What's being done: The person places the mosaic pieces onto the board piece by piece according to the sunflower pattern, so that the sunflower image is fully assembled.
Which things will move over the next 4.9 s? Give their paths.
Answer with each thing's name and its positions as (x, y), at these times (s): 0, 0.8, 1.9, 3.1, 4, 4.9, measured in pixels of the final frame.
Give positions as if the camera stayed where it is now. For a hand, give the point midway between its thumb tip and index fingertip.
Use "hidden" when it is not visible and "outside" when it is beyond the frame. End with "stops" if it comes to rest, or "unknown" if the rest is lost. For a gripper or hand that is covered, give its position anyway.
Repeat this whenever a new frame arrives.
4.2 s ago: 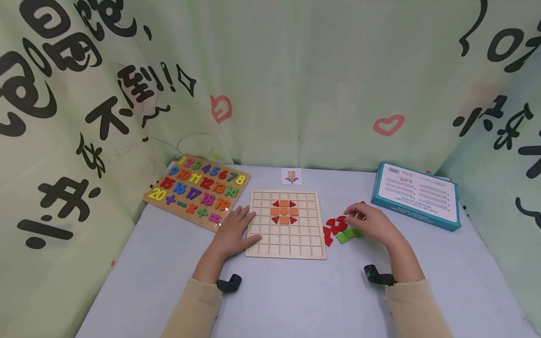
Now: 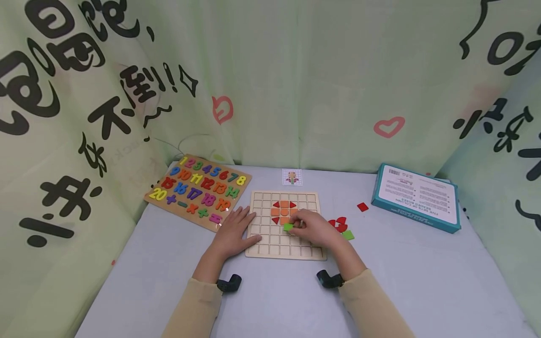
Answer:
right hand: (296, 228) (293, 231) (292, 229) (339, 223) (355, 234) (355, 234)

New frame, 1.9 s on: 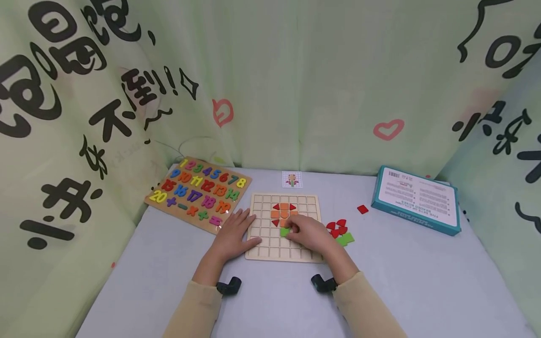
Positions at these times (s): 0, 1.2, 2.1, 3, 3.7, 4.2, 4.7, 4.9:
green square mosaic tile: (348, 238) (348, 238) (348, 238) (349, 238) (350, 231) (334, 230) (309, 232) (302, 232)
right hand: (292, 231) (339, 225) (355, 236) (355, 236) (355, 232) (340, 231) (316, 232) (309, 233)

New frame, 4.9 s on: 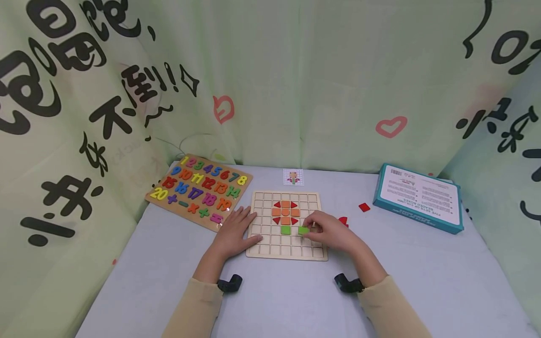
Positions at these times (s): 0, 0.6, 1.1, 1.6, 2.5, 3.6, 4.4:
green square mosaic tile: (303, 230) (288, 235) (286, 238) stops
right hand: (310, 231) (296, 235) (293, 238) (293, 239) (295, 235) (351, 234) (349, 238)

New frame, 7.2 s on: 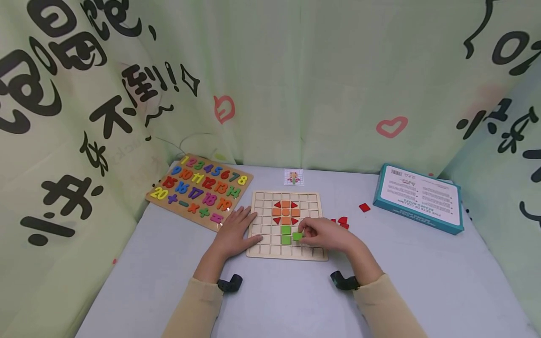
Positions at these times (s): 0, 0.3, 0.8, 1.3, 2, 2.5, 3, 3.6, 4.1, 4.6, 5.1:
green square mosaic tile: (297, 237) (291, 241) (287, 247) stops
red quarter-circle mosaic tile: (330, 242) (330, 242) (330, 242) (330, 242) (330, 242) (330, 242) (330, 242) (329, 240) (329, 237) (335, 232) (335, 232)
right hand: (306, 237) (300, 241) (296, 248) (296, 249) (296, 250) (304, 240) (333, 229) (333, 235) (335, 234) (340, 234) (340, 233)

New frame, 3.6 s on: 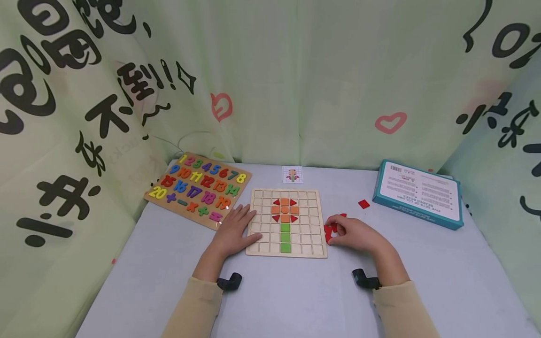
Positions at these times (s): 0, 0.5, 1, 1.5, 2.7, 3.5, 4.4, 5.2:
red quarter-circle mosaic tile: (328, 238) (329, 234) (334, 230) (334, 230) (337, 232) (336, 230) (315, 227) (296, 235)
right hand: (332, 233) (334, 231) (340, 231) (339, 230) (344, 232) (342, 231) (321, 228) (301, 236)

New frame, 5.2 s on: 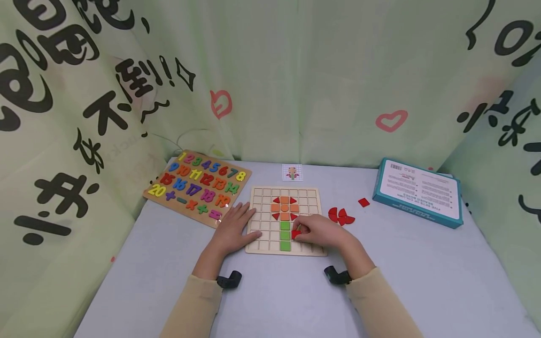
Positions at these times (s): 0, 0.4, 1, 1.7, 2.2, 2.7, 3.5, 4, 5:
right hand: (301, 235) (300, 236) (300, 235) (323, 220) (350, 215) (355, 219) stops

